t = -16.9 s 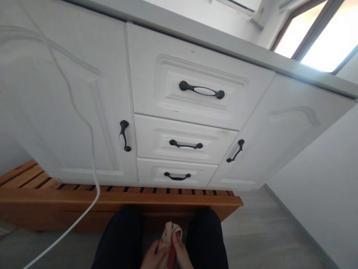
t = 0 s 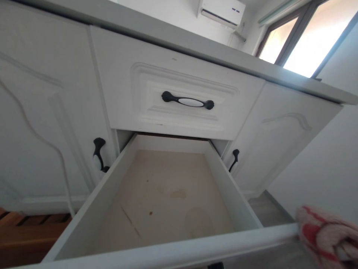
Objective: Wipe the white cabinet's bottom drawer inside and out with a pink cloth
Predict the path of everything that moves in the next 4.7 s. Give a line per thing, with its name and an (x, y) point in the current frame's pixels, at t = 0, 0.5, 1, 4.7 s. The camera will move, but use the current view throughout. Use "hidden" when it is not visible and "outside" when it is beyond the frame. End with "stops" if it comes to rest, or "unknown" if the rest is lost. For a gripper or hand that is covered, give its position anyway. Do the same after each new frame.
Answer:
pink patterned cloth: hidden hidden (134, 136) (125, 158)
white drawer with black handle: hidden (172, 180) (187, 157) (175, 161)

